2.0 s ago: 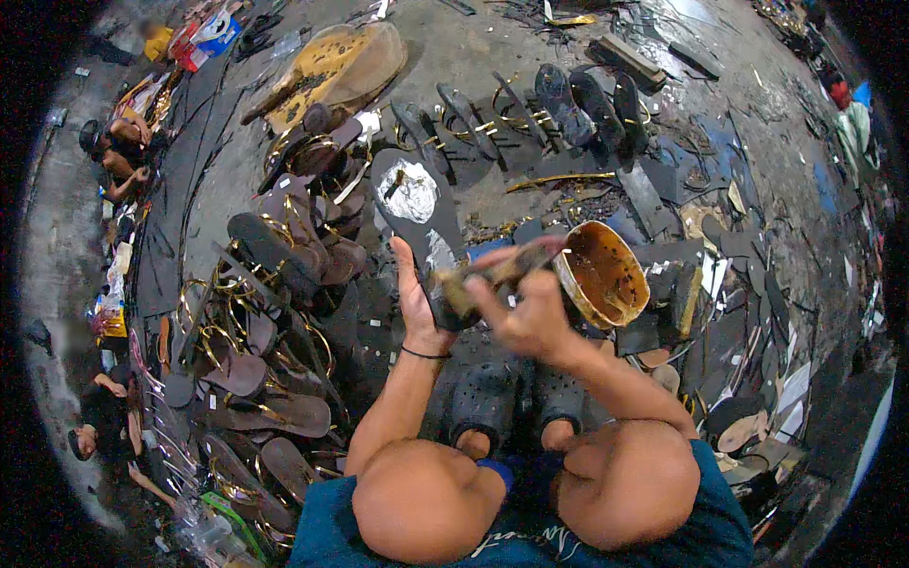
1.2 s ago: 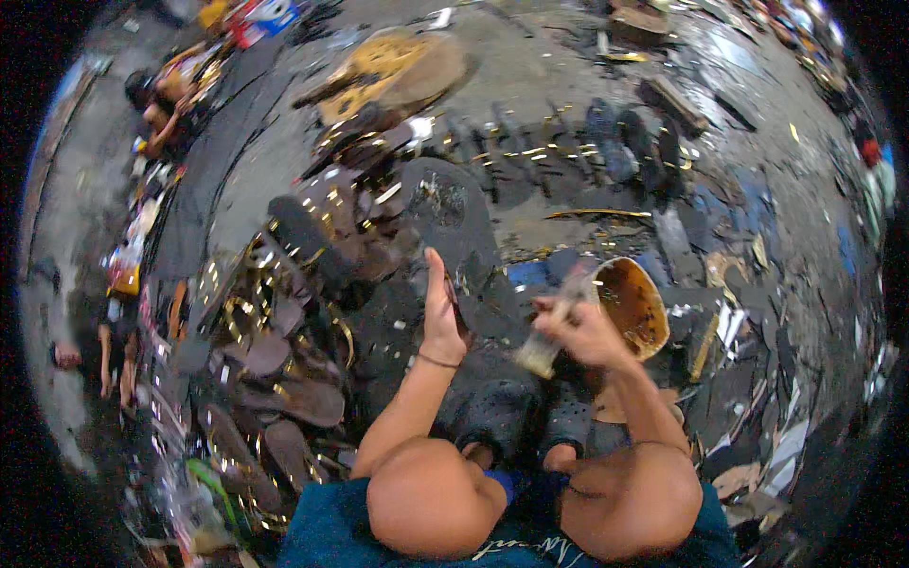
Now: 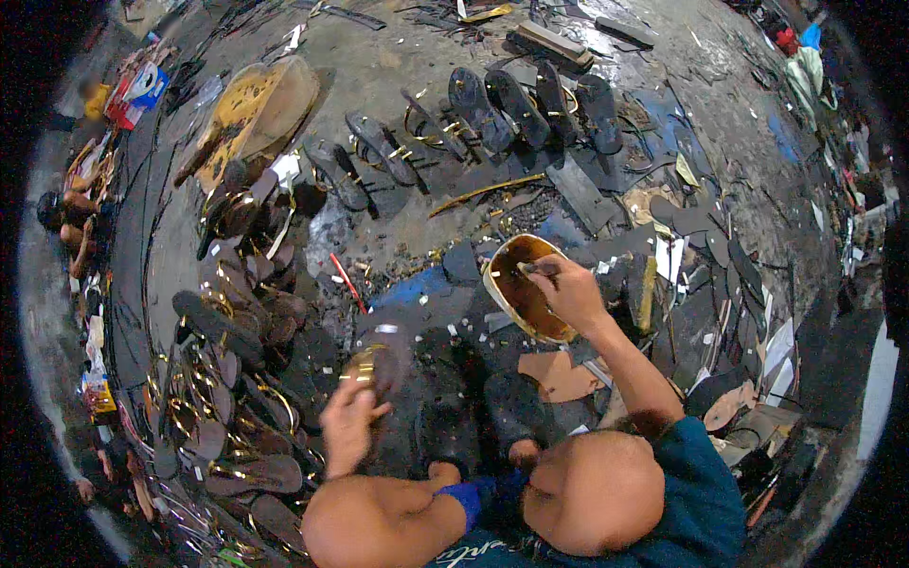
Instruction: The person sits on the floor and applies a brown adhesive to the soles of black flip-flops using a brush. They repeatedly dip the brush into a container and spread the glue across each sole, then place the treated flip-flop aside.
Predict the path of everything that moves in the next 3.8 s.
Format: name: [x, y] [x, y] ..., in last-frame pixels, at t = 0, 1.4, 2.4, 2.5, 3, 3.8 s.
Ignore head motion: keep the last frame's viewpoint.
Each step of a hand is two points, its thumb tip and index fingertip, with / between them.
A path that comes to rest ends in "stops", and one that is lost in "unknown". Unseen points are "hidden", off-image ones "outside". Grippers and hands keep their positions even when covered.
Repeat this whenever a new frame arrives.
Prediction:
glue brush: [537, 268] [414, 356] [413, 316] [402, 323] [412, 296] [516, 301]
black flip-flop with gold straps: [375, 366] [388, 348] [342, 330] [339, 322] [362, 290] [385, 228]
left hand: [363, 395]/[364, 381] [349, 330]/[378, 310] [321, 351]/[375, 332] [313, 341]/[367, 319] [312, 305]/[378, 282] [320, 274]/[317, 270]
right hand: [540, 271]/[548, 260] [396, 374]/[393, 357] [401, 328]/[404, 313] [393, 338]/[398, 319] [390, 312]/[398, 293] [500, 307]/[505, 296]

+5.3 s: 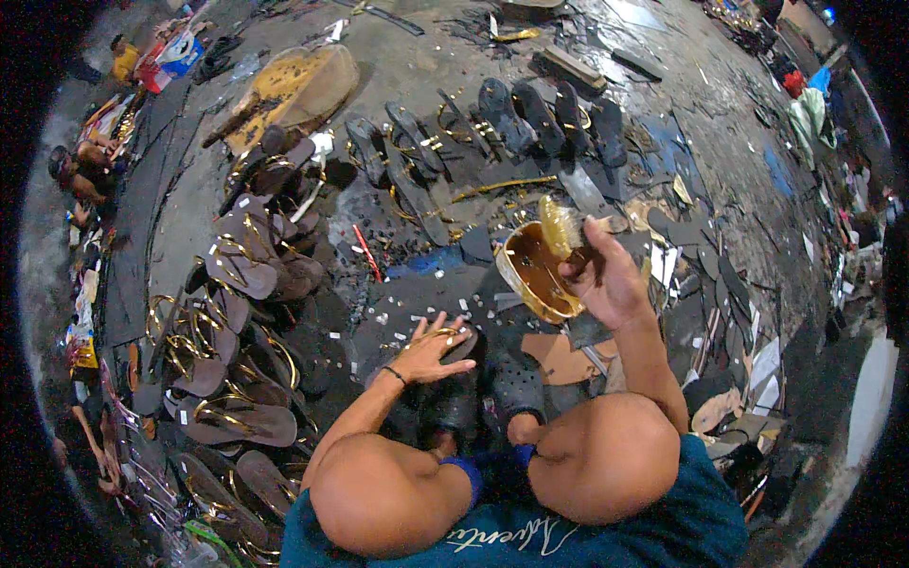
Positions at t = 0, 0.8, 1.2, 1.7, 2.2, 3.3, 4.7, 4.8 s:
glue brush: [565, 239] [467, 276] [511, 221] [458, 248] [443, 281] [484, 260] [533, 240] [506, 237]
black flip-flop with gold straps: [449, 362] [437, 313] [409, 366] [375, 244] [372, 241] [387, 247] [364, 222] [364, 222]
black flip-flop with gold straps: [239, 267] [239, 267] [239, 267] [239, 267] [239, 267] [239, 267] [434, 355] [424, 347]
left hand: [467, 359]/[465, 331] [392, 269]/[417, 262] [410, 327]/[443, 332] [341, 239]/[399, 229] [339, 245]/[397, 233] [365, 240]/[402, 237] [449, 344]/[445, 319] [427, 314]/[435, 296]
right hand: [593, 223]/[573, 222] [448, 277]/[453, 263] [503, 223]/[493, 223] [443, 263]/[454, 244] [426, 291]/[433, 279] [463, 273]/[466, 266] [550, 226]/[532, 233] [527, 219]/[512, 225]

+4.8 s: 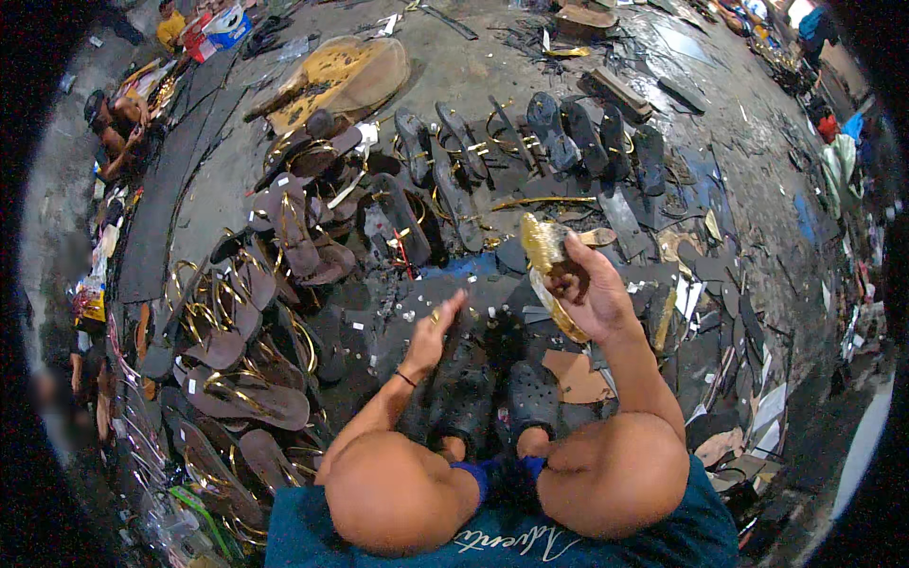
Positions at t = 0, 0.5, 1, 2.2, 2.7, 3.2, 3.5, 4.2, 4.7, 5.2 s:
glue brush: [551, 250] [501, 262] [521, 253] [506, 258] [574, 261] [595, 278] [638, 309] [493, 253] [515, 276] [543, 247]
black flip-flop with gold straps: [452, 348] [467, 314] [464, 283] [420, 235] [492, 214] [513, 181] stops
black flip-flop with gold straps: [291, 227] [291, 227] [291, 227] [291, 227] [291, 227] [291, 227] [309, 213] [460, 311] [470, 308] [444, 372]
left hand: [457, 316]/[466, 299] [426, 261]/[456, 257] [420, 263]/[450, 254] [386, 230]/[437, 230] [473, 220]/[490, 218] [354, 217]/[327, 211] [313, 232]/[320, 237] [416, 266]/[444, 263] [431, 263]/[457, 257] [431, 315]/[472, 319]
right hand: [574, 236]/[558, 239] [481, 275]/[487, 255] [496, 252]/[499, 238] [490, 268]/[497, 258] [564, 259]/[564, 255] [600, 273]/[615, 276] [614, 331]/[632, 319] [485, 267]/[493, 250] [493, 281]/[502, 266] [550, 240]/[537, 239]

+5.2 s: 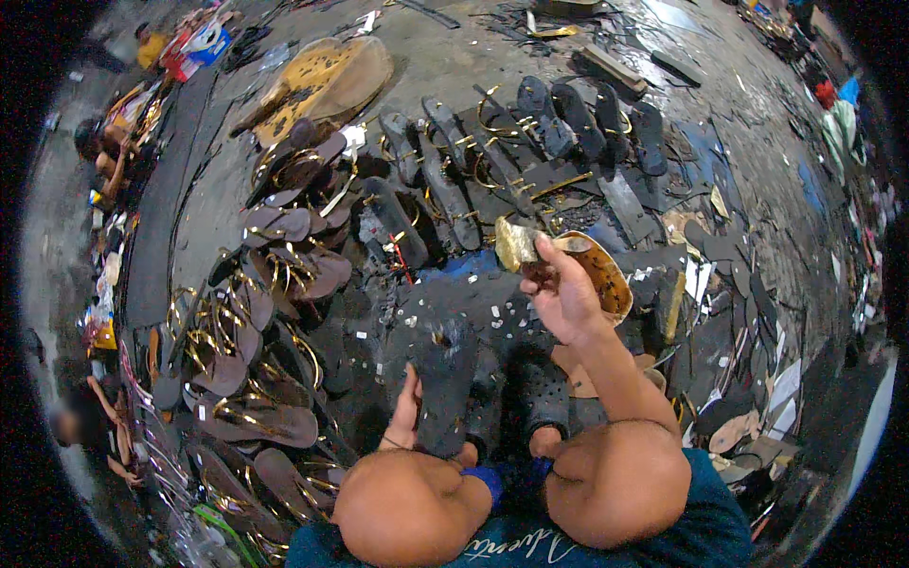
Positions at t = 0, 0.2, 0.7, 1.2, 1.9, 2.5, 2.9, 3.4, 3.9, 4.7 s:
glue brush: [537, 246] [484, 276] [491, 252] [498, 266] [626, 195] [624, 264] [643, 289] [507, 241] [526, 237] [474, 285]
black flip-flop with gold straps: [445, 383] [421, 260] [436, 252] [410, 252] [550, 184] stops
black flip-flop with gold straps: [277, 224] [277, 224] [277, 224] [277, 224] [277, 224] [391, 309] [445, 341] [450, 313] [467, 306] [432, 247]
left hand: [424, 328]/[468, 326] [388, 269]/[429, 257] [391, 245]/[442, 239] [393, 249]/[439, 242] [332, 205]/[333, 212] [378, 334]/[380, 320] [460, 341]/[449, 314] [416, 273]/[448, 257] [418, 278]/[439, 263] [417, 262]/[431, 263]
right hand: [543, 238]/[530, 237] [476, 277]/[479, 262] [474, 265]/[483, 252] [466, 290]/[469, 282] [604, 209]/[613, 208] [611, 282]/[625, 273] [637, 300]/[629, 291] [486, 265]/[493, 248] [494, 252]/[501, 241] [457, 320]/[463, 305]

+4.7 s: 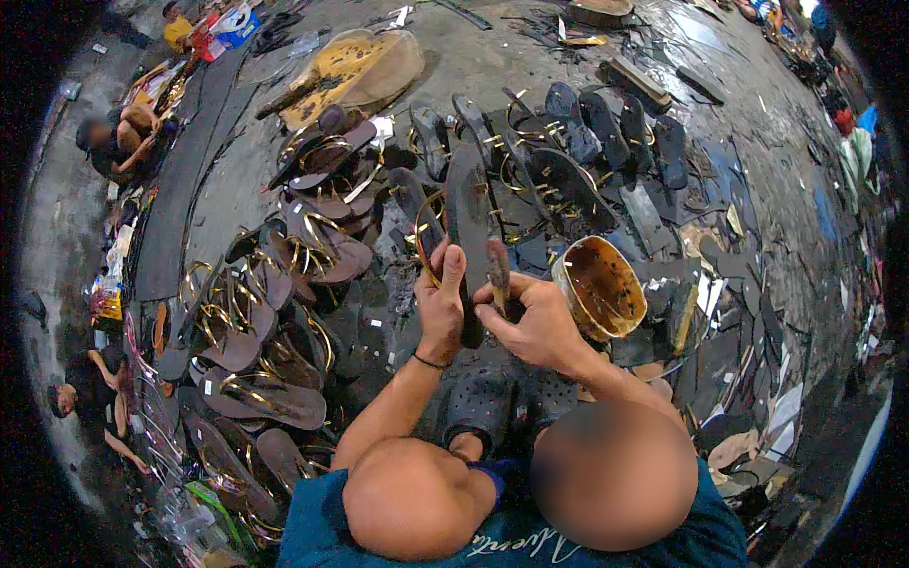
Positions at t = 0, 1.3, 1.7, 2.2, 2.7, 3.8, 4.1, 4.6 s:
glue brush: [498, 277] [523, 261] [532, 269] [664, 209] [617, 272] [537, 280] [517, 269] [510, 273]
black flip-flop with gold straps: [466, 234] [434, 240] [444, 244] [626, 170] [639, 189] stops
black flip-flop with gold straps: [327, 244] [327, 244] [327, 244] [327, 243] [434, 311] [483, 307] [480, 271] [440, 245]
left hand: [444, 250]/[457, 253] [389, 230]/[437, 217] [417, 238]/[461, 241] [326, 211]/[326, 222] [410, 327]/[411, 318] [444, 273]/[476, 267] [448, 270]/[469, 264] [419, 265]/[468, 267]
right hand: [480, 310]/[486, 297] [510, 257]/[514, 248] [495, 299]/[496, 291] [651, 216]/[654, 214] [618, 274]/[625, 267] [516, 286]/[526, 272] [517, 263]/[513, 253] [503, 268]/[508, 256]

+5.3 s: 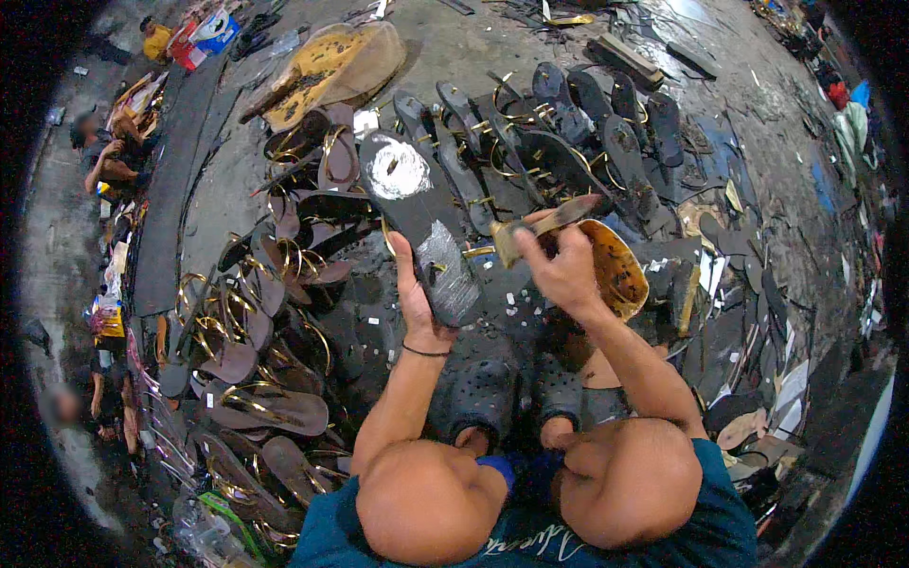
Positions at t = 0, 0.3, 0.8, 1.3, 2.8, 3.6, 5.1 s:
glue brush: [544, 227] [543, 266] [700, 226] [596, 250] [529, 285] [500, 265] [729, 215]
black flip-flop with gold straps: [419, 227] [437, 227] [676, 178] [669, 175] stops
black flip-flop with gold straps: [334, 207] [334, 207] [380, 171] [467, 335] [484, 294] [418, 240] [713, 189]
left hand: [398, 233]/[453, 231] [413, 234]/[466, 228] [373, 217]/[380, 189] [437, 384]/[440, 352] [436, 260]/[467, 251] [409, 244]/[455, 242] [329, 208]/[314, 182]
right hand: [509, 245]/[514, 234] [514, 281]/[517, 276] [693, 214]/[691, 222] [606, 254]/[613, 244] [505, 280]/[512, 258] [484, 274]/[490, 260] [715, 224]/[722, 224]

